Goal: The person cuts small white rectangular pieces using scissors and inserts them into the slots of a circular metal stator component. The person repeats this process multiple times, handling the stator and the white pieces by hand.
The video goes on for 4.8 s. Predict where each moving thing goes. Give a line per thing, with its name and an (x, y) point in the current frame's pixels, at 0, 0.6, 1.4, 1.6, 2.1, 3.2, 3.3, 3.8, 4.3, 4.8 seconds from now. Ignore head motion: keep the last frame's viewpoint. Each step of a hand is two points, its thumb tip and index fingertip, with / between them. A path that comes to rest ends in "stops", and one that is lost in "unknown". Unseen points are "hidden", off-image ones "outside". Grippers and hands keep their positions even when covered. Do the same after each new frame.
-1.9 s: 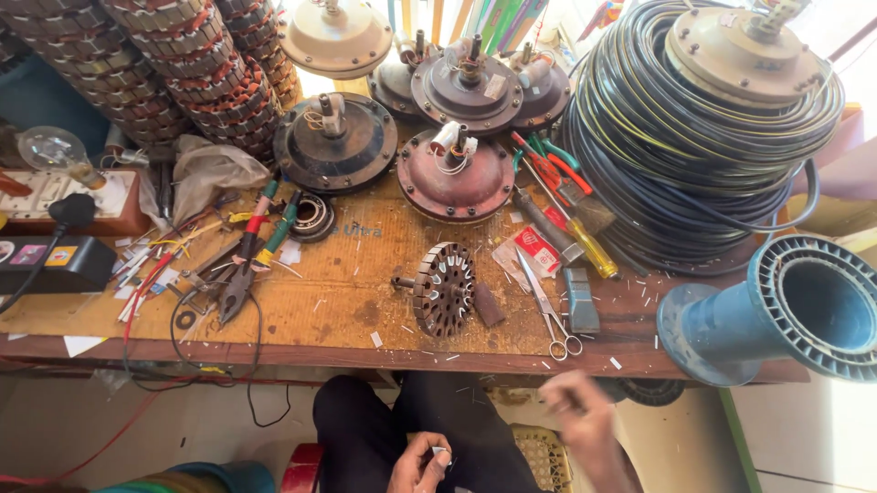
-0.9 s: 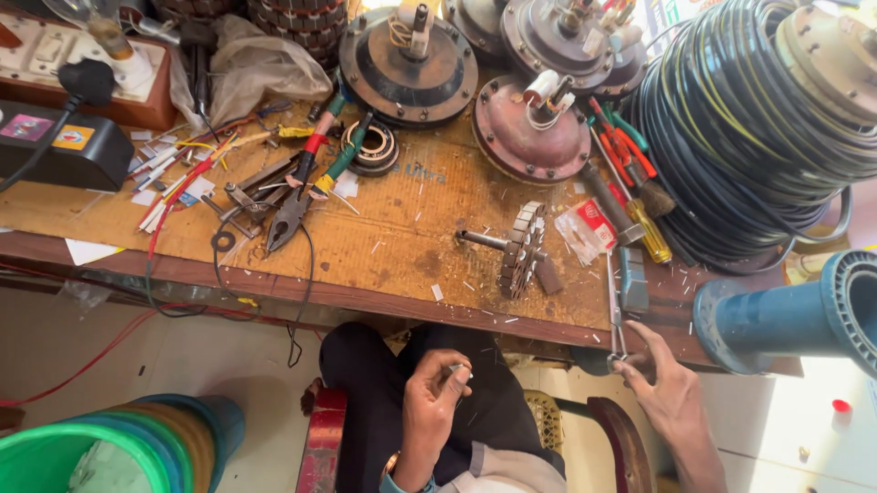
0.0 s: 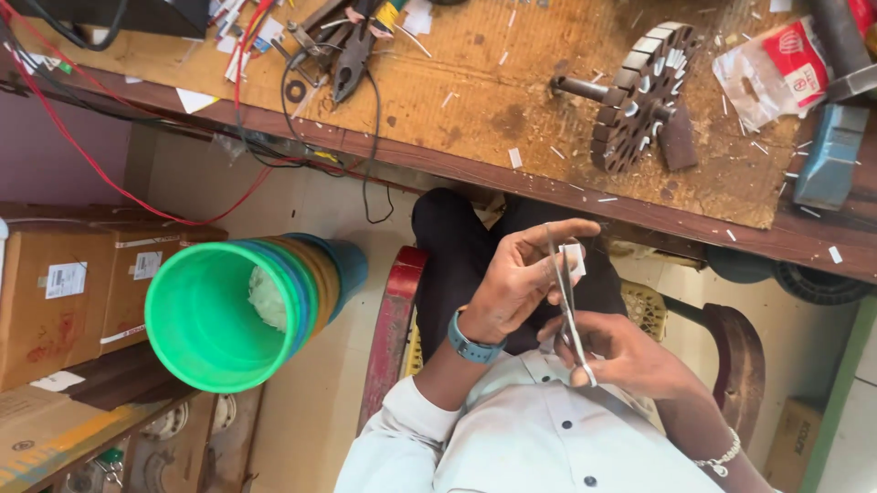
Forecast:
steel scissors: (569, 310) (594, 304) (589, 300) (587, 299) (588, 303) (738, 262) (688, 260) (691, 260) (697, 272) (687, 279)
small white insulation piece: (573, 260) (570, 255) (559, 245) (558, 244) (559, 256) (599, 287) (597, 302) (594, 290) stops
left hand: (568, 255)/(590, 225) (568, 257)/(581, 244) (560, 247)/(569, 238) (559, 247)/(569, 238) (554, 250)/(561, 248) (587, 290)/(593, 231) (596, 301)/(596, 230) (594, 290)/(598, 282) (594, 289)/(593, 277) (597, 290)/(602, 281)
right hand: (572, 381)/(548, 341) (581, 383)/(546, 344) (578, 376)/(547, 335) (578, 373)/(549, 340) (587, 386)/(564, 362) (619, 301)/(620, 256) (605, 292)/(604, 255) (601, 297)/(597, 274) (601, 299)/(603, 279) (583, 290)/(594, 272)

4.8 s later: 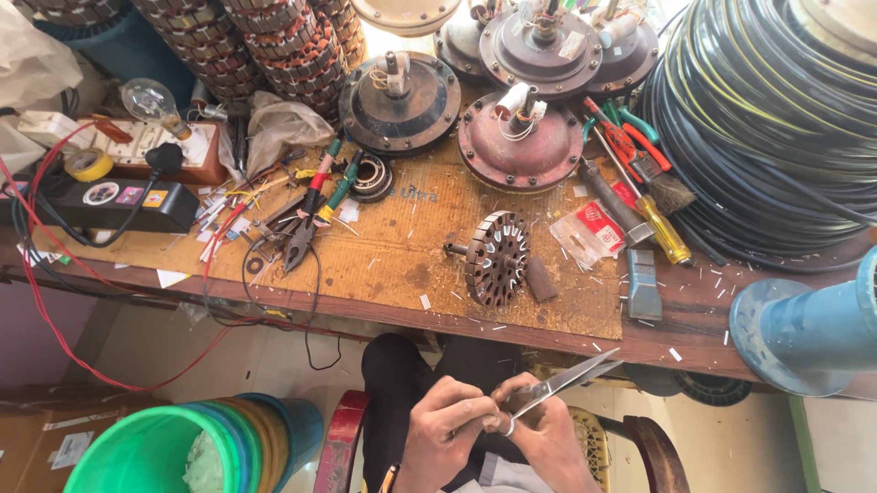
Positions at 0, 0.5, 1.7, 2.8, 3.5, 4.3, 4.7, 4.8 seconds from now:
steel scissors: (543, 392) (467, 425) (478, 419) (479, 418) (478, 421) (473, 431) (606, 338) (618, 320)
small white insulation piece: (493, 416) (435, 367) (451, 363) (453, 370) (448, 378) (439, 390) (455, 384) (460, 388)
left hand: (492, 414)/(492, 405) (437, 367)/(420, 324) (447, 368)/(457, 358) (450, 372)/(460, 362) (443, 376)/(453, 369) (432, 383)/(436, 379) (447, 378)/(448, 375) (454, 384)/(455, 378)
right hand: (490, 420)/(499, 403) (478, 488)/(456, 459) outside/(470, 465) outside/(474, 469) outside/(489, 479) outside (571, 399)/(580, 365) (587, 365)/(613, 333)

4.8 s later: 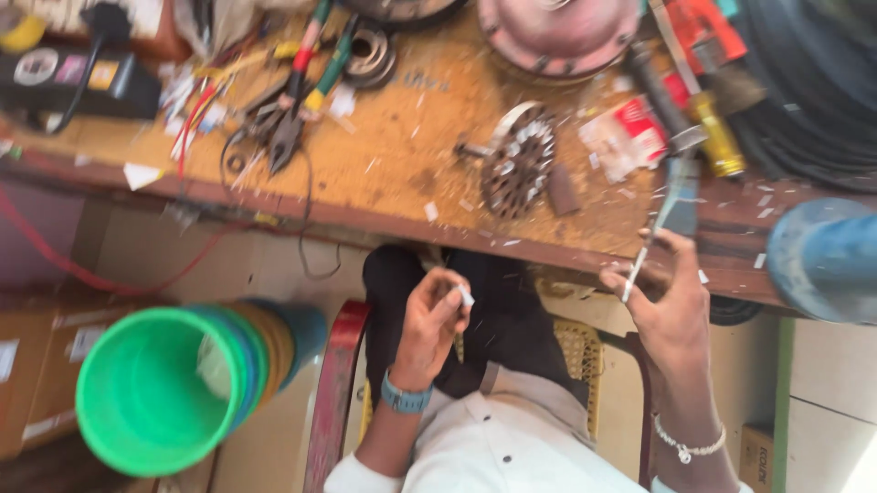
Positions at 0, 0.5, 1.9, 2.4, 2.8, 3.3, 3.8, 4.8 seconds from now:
steel scissors: (654, 230) (632, 175) (627, 206) stops
small white insulation piece: (466, 296) (456, 294) (497, 325) (499, 309) (503, 300) (504, 300) (528, 315) (526, 312)
left hand: (459, 292)/(461, 286) (456, 298)/(459, 293) (496, 329)/(493, 320) (498, 313)/(494, 310) (501, 304)/(493, 306) (503, 304)/(496, 303) (530, 336)/(533, 320) (524, 309)/(516, 314)
right hand: (607, 277)/(640, 243) (643, 227)/(653, 198) (500, 335)/(508, 323) (506, 317)/(511, 312) (509, 306)/(515, 297) (511, 300)/(516, 293) (527, 309)/(532, 307) (531, 314)/(528, 311)

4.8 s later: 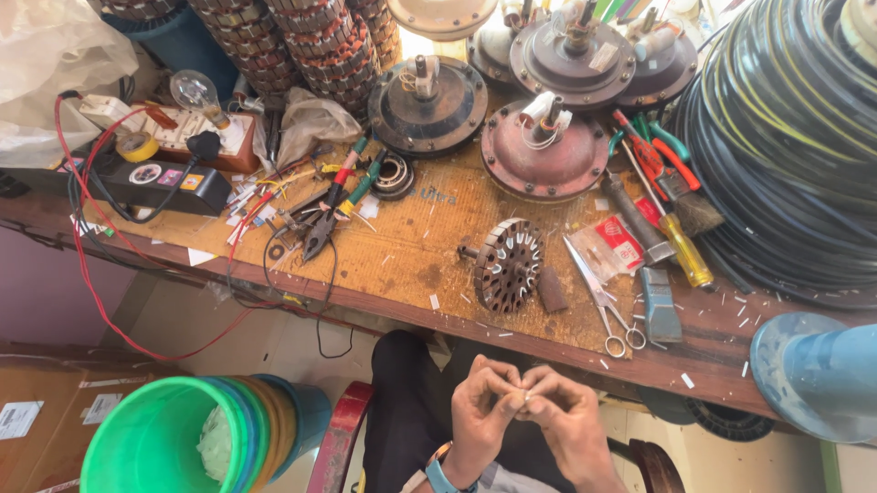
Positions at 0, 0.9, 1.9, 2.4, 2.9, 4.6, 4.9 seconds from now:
slotted metal stator with shaft: (507, 266) (499, 252) (502, 248) (500, 254) (531, 272) stops
small white insulation piece: (526, 397) (501, 255) hidden hidden hidden hidden hidden
left hand: (522, 391)/(516, 397) (494, 282)/(482, 239) (495, 277)/(482, 242) (486, 284)/(472, 256) (198, 395)/(192, 400) unknown
right hand: (532, 400)/(530, 399) (507, 256)/(512, 252) (506, 251)/(507, 243) (547, 277)/(552, 272) (587, 280)/(588, 282) (579, 311)/(561, 306) (577, 318)/(557, 310)

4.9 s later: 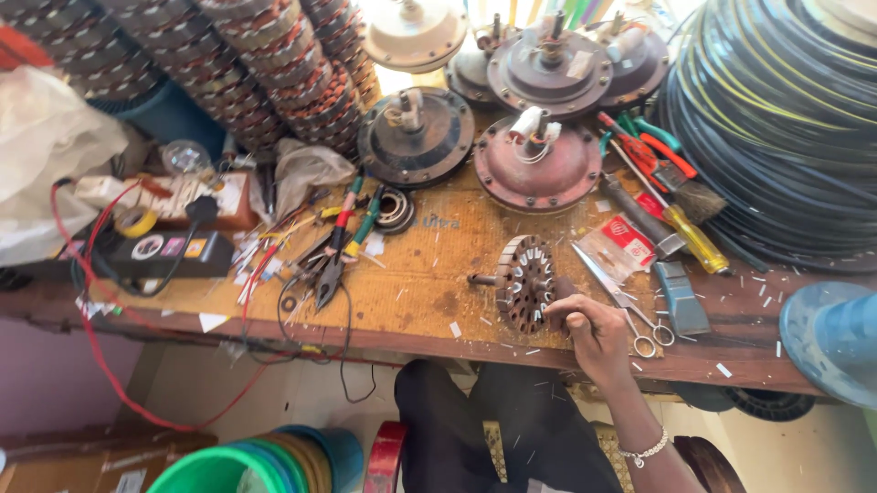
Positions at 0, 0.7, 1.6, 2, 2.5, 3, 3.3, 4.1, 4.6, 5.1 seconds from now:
steel scissors: (623, 300) (623, 300) (623, 300) (623, 300) (623, 300) (623, 300) (623, 300) (623, 300) (638, 349) (556, 461)
small white insulation piece: hidden hidden hidden (422, 320) (465, 359) (511, 399) (514, 408) (501, 407) (532, 404) (522, 400)
bunch of white insulation pieces: hidden outside (429, 290) stops
left hand: (306, 470)/(302, 457) outside/(204, 491) (417, 291)/(386, 256) (427, 324)/(373, 281) (508, 411)/(510, 347) (507, 395)/(504, 390) (508, 408)/(513, 404) (502, 414)/(496, 394) (531, 406)/(521, 397) (517, 401)/(513, 367)
right hand: (567, 312)/(550, 309) (568, 313)/(549, 307) (559, 314)/(539, 313) (543, 308)/(538, 314) (511, 404)/(506, 389) (517, 399)/(507, 398) (517, 408)/(517, 400) (635, 341)/(650, 325) (658, 406)/(671, 354) outside

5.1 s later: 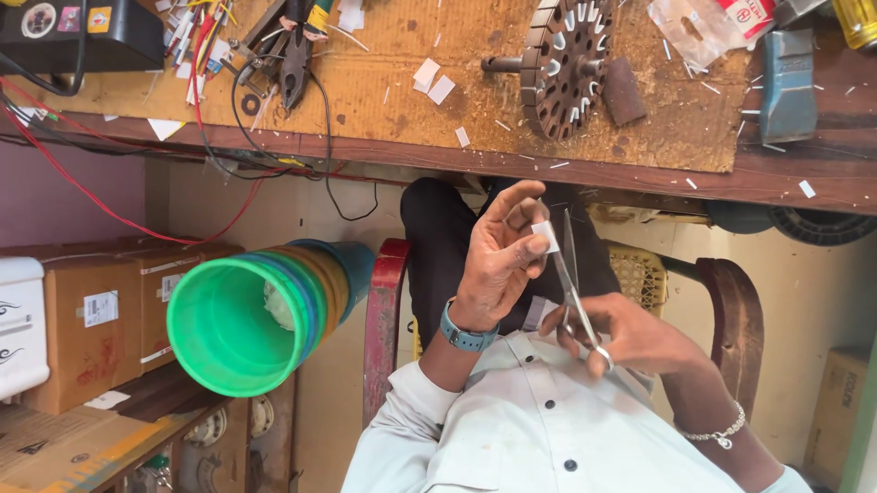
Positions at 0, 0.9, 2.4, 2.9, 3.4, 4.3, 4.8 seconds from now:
steel scissors: (571, 296) (550, 284) (537, 291) (535, 290) (544, 291) (622, 252) (633, 260)
small white insulation piece: (544, 237) (516, 230) (500, 246) (494, 247) (493, 243) (554, 279) (557, 271)
left hand: (538, 240)/(538, 195) (510, 228)/(524, 217) (490, 242)/(503, 238) (483, 241)/(496, 238) (481, 234)/(491, 232) (555, 290)/(556, 274) (550, 269)/(558, 256)
right hand: (586, 375)/(551, 337) (567, 362)/(541, 332) (559, 362)/(549, 342) (561, 362)/(553, 342) (557, 356)/(557, 340) (571, 291)/(573, 264) (557, 274)/(568, 246)

